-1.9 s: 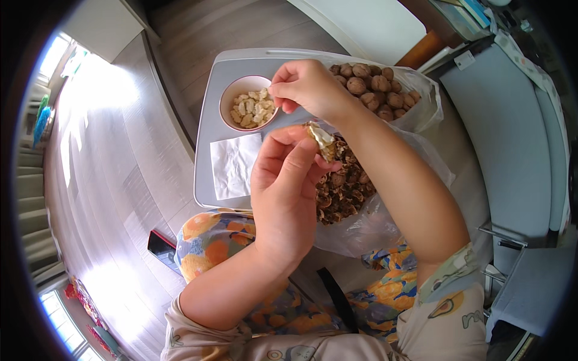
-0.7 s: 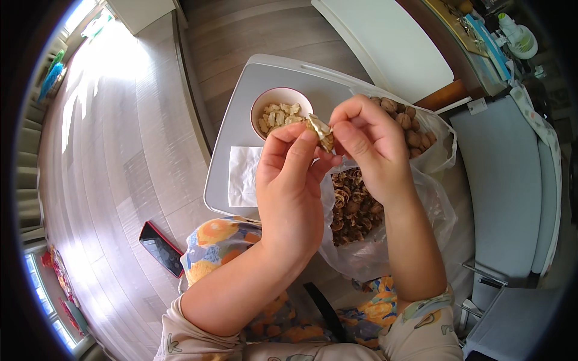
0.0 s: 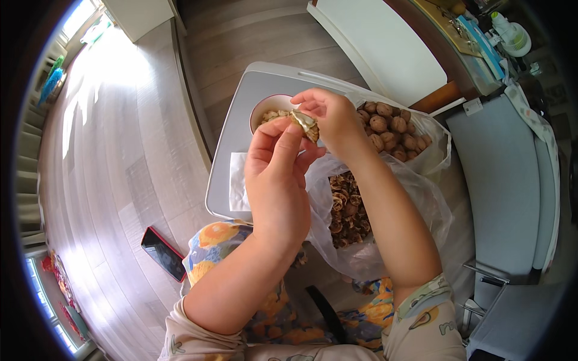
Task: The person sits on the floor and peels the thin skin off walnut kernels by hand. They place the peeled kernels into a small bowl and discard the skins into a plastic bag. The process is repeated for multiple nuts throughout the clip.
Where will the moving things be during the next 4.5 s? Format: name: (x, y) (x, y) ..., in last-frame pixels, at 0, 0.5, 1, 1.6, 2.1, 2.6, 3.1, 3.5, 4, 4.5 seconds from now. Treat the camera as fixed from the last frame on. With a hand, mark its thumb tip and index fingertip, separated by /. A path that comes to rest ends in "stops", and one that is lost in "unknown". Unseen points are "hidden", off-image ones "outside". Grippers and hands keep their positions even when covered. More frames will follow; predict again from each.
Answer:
partly peeled walnut kernel: (305, 125) (398, 199) (403, 222) (408, 232) (403, 228) (398, 225) (404, 228) (414, 227) (402, 226) (400, 228)
left hand: (289, 125)/(294, 121) (384, 198)/(381, 190) (389, 223)/(392, 218) (379, 219)/(379, 216) (386, 228)/(390, 222) (381, 227)/(382, 225) (388, 225)/(386, 225) (389, 225)/(380, 223) (392, 230)/(403, 218) (385, 224)/(392, 220)
right hand: (299, 109)/(298, 105) (401, 209)/(402, 185) (398, 235)/(407, 214) (419, 235)/(408, 220) (412, 234)/(408, 215) (392, 237)/(402, 213) (410, 240)/(403, 214) (420, 237)/(411, 217) (405, 237)/(403, 222) (402, 238)/(403, 221)

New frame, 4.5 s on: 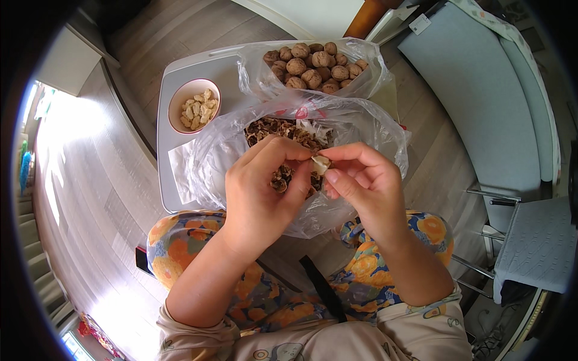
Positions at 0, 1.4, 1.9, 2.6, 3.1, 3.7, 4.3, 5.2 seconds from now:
partly peeled walnut kernel: (321, 164) (336, 180) (338, 187) (328, 173) (330, 182) (335, 172) (331, 179) (339, 170)
left hand: (300, 165)/(301, 157) (331, 179)/(328, 172) (329, 179)/(329, 174) (319, 171)/(313, 166) (295, 152)/(290, 150) (313, 169)/(308, 162) (318, 176)/(315, 173) (300, 159)/(305, 162)
right hand: (329, 176)/(324, 155) (345, 170)/(332, 156) (349, 175)/(340, 164) (344, 172)/(328, 149) (340, 194)/(318, 160) (334, 186)/(334, 151) (330, 190)/(329, 153) (351, 179)/(332, 150)

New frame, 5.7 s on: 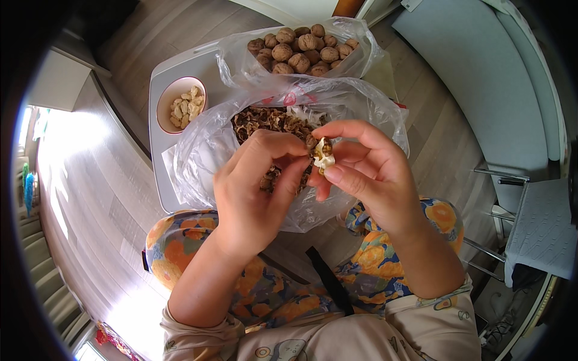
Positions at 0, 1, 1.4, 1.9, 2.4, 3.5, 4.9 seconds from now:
partly peeled walnut kernel: (322, 155) (319, 167) (325, 160) (323, 166) (330, 163) (328, 171) (325, 164)
left hand: (299, 162)/(295, 154) (297, 169)/(297, 160) (306, 169)/(306, 156) (304, 176)/(308, 167) (298, 164)/(290, 161) (295, 158)/(291, 158) (303, 163)/(302, 155)
right hand: (331, 168)/(319, 136) (328, 180)/(313, 145) (330, 176)/(319, 141) (327, 180)/(318, 147) (339, 175)/(318, 138) (342, 184)/(312, 145) (334, 178)/(316, 139)

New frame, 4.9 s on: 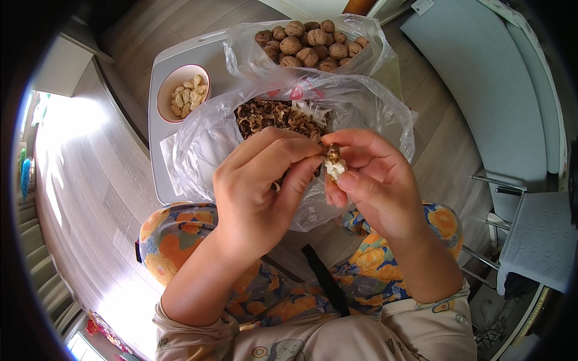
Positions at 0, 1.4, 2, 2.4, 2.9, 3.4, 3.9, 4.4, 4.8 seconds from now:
partly peeled walnut kernel: (334, 162) (343, 163) (338, 164) (339, 163) (337, 161) (334, 172) (342, 166) (343, 173) (346, 170)
left hand: (311, 160)/(311, 151) (308, 152)/(308, 147) (314, 163)/(314, 154) (315, 164)/(315, 155) (308, 166)/(311, 157) (304, 165)/(308, 164) (324, 167)/(310, 165) (322, 161)/(319, 162) (322, 163)/(314, 156)
right hand: (344, 176)/(326, 135) (364, 170)/(327, 136) (353, 172)/(326, 137) (352, 172)/(327, 140) (347, 175)/(330, 140) (350, 181)/(325, 149) (361, 175)/(331, 141) (370, 171)/(329, 140) (372, 162)/(330, 135)

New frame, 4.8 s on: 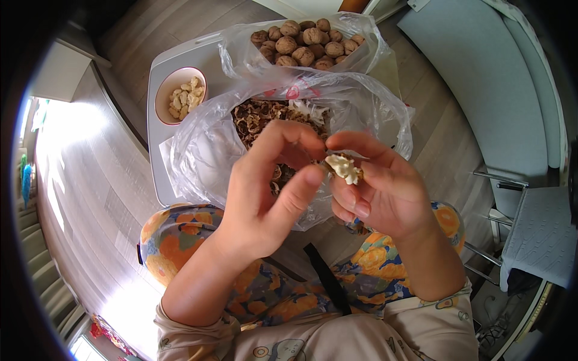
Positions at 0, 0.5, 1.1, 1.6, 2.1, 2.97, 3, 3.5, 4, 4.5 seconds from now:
partly peeled walnut kernel: (343, 168) (342, 162) (350, 159) (357, 123) (157, 95) (330, 138) (329, 139) (327, 150) (327, 154) (333, 155)
left hand: (318, 162)/(311, 155) (322, 172)/(316, 164) (306, 167)/(300, 163) (302, 159)/(290, 163) (301, 167)/(298, 155) (288, 141)/(278, 129) (290, 143)/(282, 130) (302, 159)/(301, 145) (298, 158)/(301, 149) (301, 165)/(294, 167)
right hand: (369, 159)/(326, 133) (368, 165)/(331, 135) (368, 159)/(344, 150) (372, 119)/(349, 111) (158, 93)/(164, 88) (333, 151)/(339, 128) (334, 153)/(338, 130) (334, 157)/(329, 135) (336, 162)/(329, 140) (340, 174)/(339, 143)

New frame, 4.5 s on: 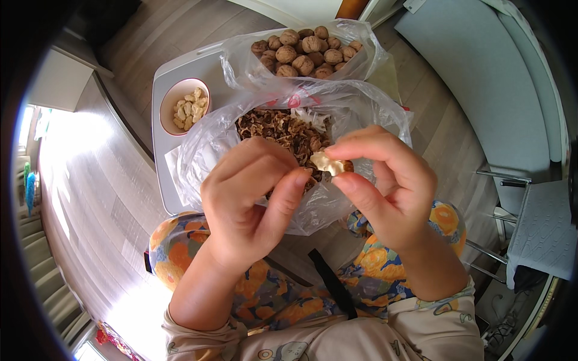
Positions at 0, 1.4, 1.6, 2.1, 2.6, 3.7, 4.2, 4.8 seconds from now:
left hand: (301, 173)/(295, 175) (310, 174)/(311, 164) (303, 172)/(300, 174) (312, 174)/(306, 170) (314, 175)/(310, 170) (319, 175)/(305, 173) (307, 179)/(301, 175) (306, 174)/(303, 165)
right hand: (338, 181)/(335, 152) (327, 180)/(335, 144) (324, 185)/(333, 146) (333, 186)/(339, 138) (347, 173)/(324, 139) (363, 159)/(326, 154) (358, 168)/(333, 147) (340, 179)/(340, 151)

